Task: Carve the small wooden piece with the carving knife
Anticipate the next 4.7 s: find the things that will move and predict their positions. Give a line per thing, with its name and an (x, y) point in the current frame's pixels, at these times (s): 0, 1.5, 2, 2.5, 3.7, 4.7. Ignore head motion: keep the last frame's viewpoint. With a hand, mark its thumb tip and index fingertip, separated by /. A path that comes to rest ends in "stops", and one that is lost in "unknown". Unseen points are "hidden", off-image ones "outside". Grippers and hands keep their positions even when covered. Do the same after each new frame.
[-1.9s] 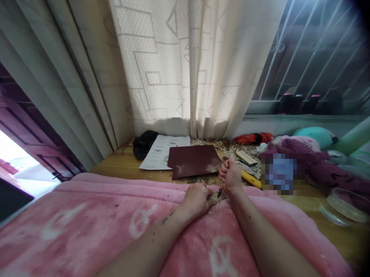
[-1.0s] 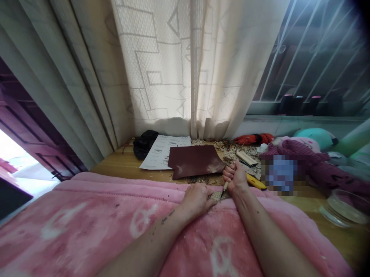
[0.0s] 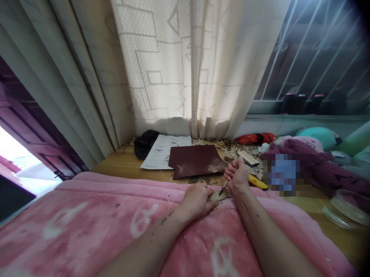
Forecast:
right hand: (240, 156)/(236, 166) (217, 158)/(221, 172) unknown

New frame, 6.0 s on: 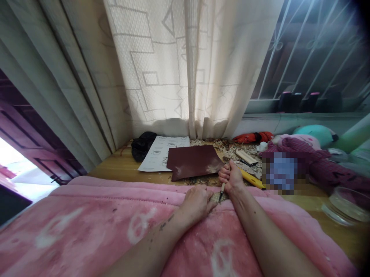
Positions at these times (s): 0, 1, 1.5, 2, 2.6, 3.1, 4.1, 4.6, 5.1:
right hand: (231, 159)/(229, 169) (234, 156)/(233, 166) (220, 155)/(223, 168) (216, 157)/(220, 170) (230, 156)/(229, 168) (230, 156)/(227, 170) (234, 156)/(229, 169) (242, 157)/(236, 169) (231, 155)/(228, 168)

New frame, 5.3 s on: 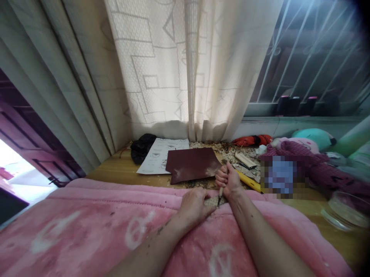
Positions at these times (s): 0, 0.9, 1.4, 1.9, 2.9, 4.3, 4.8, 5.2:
left hand: (213, 208)/(214, 200) (205, 190)/(208, 193) (210, 203)/(211, 192) (212, 203)/(215, 191) (212, 204)/(213, 193) (212, 204)/(205, 205) stops
right hand: (228, 160)/(226, 173) (234, 163)/(234, 170) (233, 163)/(232, 171) (234, 164)/(233, 171) (238, 161)/(233, 171) (229, 161)/(228, 172) (229, 159)/(226, 173) (227, 158)/(224, 173)

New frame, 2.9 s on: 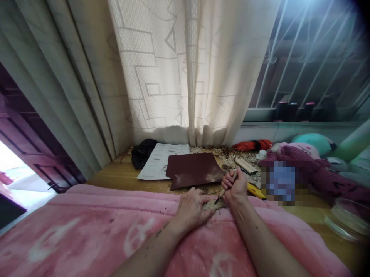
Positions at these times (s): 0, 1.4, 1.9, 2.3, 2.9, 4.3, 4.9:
wooden-handled carving knife: (224, 190) (221, 190) (220, 191) (220, 192) (217, 194) (220, 194) (215, 195)
left hand: (213, 210)/(214, 199) (213, 210)/(206, 212) (213, 210)/(206, 211) (213, 211)/(208, 211) (214, 211)/(207, 210) (209, 212)/(206, 209) (209, 212)/(205, 212)
right hand: (239, 166)/(234, 176) (230, 166)/(229, 178) (229, 165)/(227, 178) (228, 164)/(225, 178) (221, 166)/(220, 180) (233, 168)/(227, 179) (215, 166)/(216, 180)

